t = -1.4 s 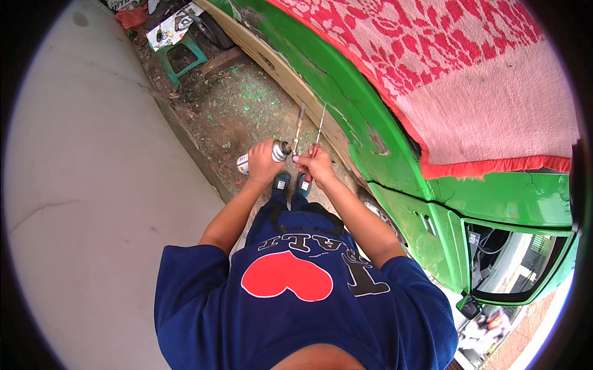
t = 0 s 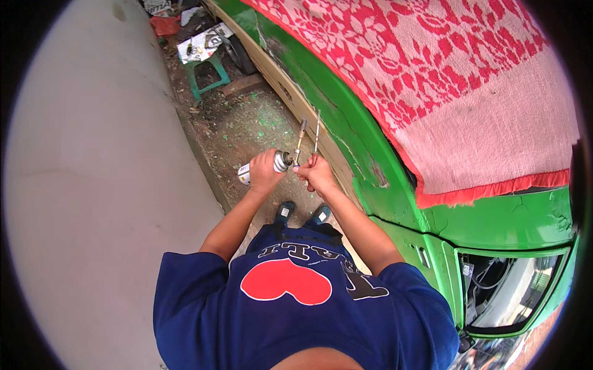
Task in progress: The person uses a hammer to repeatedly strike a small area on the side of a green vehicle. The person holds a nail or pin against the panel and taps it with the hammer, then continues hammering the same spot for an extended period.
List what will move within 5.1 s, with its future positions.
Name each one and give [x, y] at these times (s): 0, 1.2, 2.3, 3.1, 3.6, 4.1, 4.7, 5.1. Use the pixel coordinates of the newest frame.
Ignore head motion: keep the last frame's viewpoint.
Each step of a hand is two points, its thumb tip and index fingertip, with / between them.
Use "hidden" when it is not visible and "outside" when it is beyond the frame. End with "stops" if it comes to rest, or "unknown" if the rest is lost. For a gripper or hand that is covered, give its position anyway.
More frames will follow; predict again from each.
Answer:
gas canister blowtorch: [271, 164] [258, 167] [212, 125] [190, 93] [181, 75] [176, 62] [183, 66] [189, 63]
red-handled screwdriver: [315, 154] [304, 140] [237, 93] [211, 54] [218, 38] [222, 31] [219, 40] [225, 45]
left hand: [282, 168]/[275, 150] [275, 171]/[260, 156] [216, 123]/[200, 110] [194, 83]/[179, 75] [184, 63]/[170, 63] [178, 53]/[167, 51] [183, 56]/[175, 54] [190, 53]/[180, 55]
right hand: [294, 168]/[310, 163] [287, 159]/[300, 152] [222, 111]/[233, 103] [203, 64]/[210, 61] [214, 46]/[216, 44] [218, 37]/[220, 36] [216, 46]/[217, 45] [222, 50]/[223, 49]

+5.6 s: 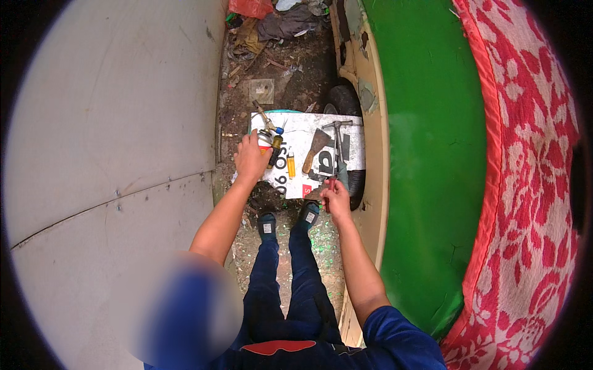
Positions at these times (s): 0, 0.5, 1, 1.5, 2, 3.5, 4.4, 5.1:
gas canister blowtorch: [262, 141] [261, 143] [258, 148] [260, 146] [254, 153] stops
red-handled screwdriver: [333, 178] [329, 182] [331, 178] [314, 185] [306, 197] [282, 186] [255, 194] [266, 252]
hammer with grey grip: [339, 148] [339, 148] [339, 148] [339, 148] [339, 148] [338, 148] [344, 153] [381, 272]
left hand: [270, 151]/[254, 131] [267, 155]/[248, 132] [259, 170]/[244, 146] [271, 172]/[271, 160] [297, 188]/[292, 187] [283, 193]/[284, 183] [261, 199]/[259, 193] [277, 256]/[278, 253]
right hand: [325, 191]/[324, 181] [324, 196]/[322, 186] [333, 202]/[332, 183] [343, 184]/[341, 184] [339, 183]/[332, 185] [337, 176]/[348, 167] [338, 185]/[349, 174] [351, 294]/[355, 293]

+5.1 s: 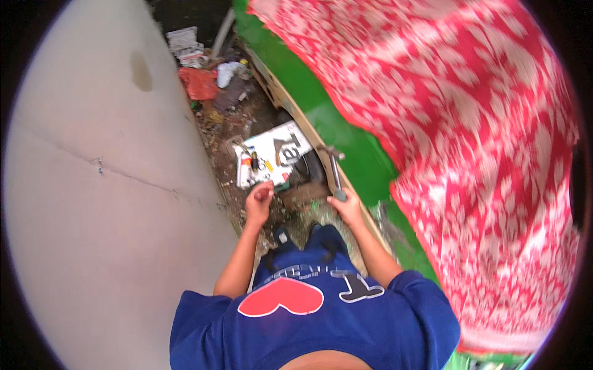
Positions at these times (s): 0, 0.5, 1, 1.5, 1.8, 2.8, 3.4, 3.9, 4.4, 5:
red-handled screwdriver: [264, 191] [318, 226] [363, 259] [399, 285] [404, 302] [414, 320] [412, 322] [415, 320] stops
hammer with grey grip: [335, 172] [379, 244] [410, 295] [411, 326] [412, 341] [418, 354] [414, 354] stops
left hand: [271, 192]/[270, 189] [326, 227]/[327, 225] [367, 260]/[370, 258] [400, 290]/[404, 288] [400, 304]/[406, 304] [407, 323]/[414, 323] [407, 322]/[413, 324] [411, 321]/[416, 322] [408, 323]/[414, 324] [413, 322]/[418, 323]
right hand: [331, 199]/[334, 198] [375, 266]/[379, 257] [396, 310]/[397, 307] [391, 336]/[390, 336] [391, 348]/[392, 347] [402, 362]/[401, 361] [401, 360]/[404, 359] [398, 358]/[400, 357] stops

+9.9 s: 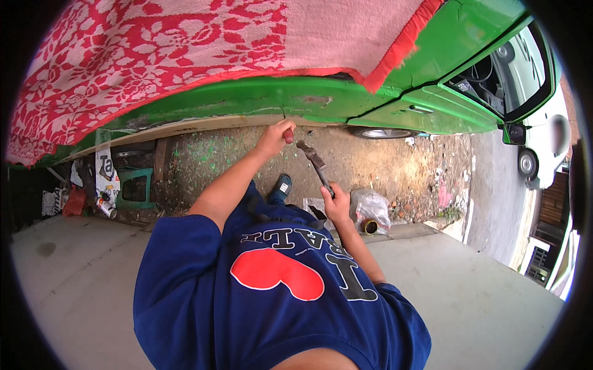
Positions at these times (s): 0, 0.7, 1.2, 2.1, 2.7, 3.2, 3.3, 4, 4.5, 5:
hammer with grey grip: [318, 167] [317, 162] [315, 166] [313, 164] [318, 166] [312, 163] [314, 164] [307, 163] [313, 164] [312, 165]

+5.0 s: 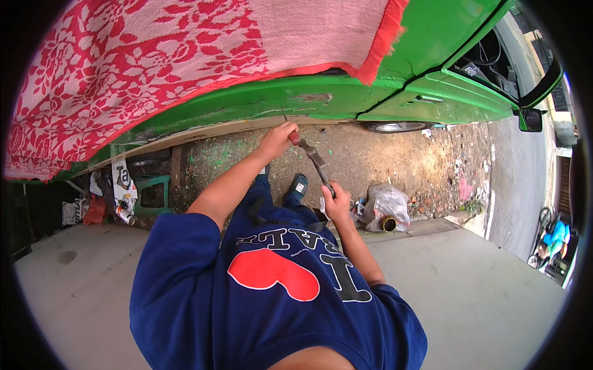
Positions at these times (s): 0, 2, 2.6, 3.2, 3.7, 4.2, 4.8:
hammer with grey grip: [318, 166] [326, 170] [323, 166] [325, 163] [325, 168] [323, 166] [308, 159]

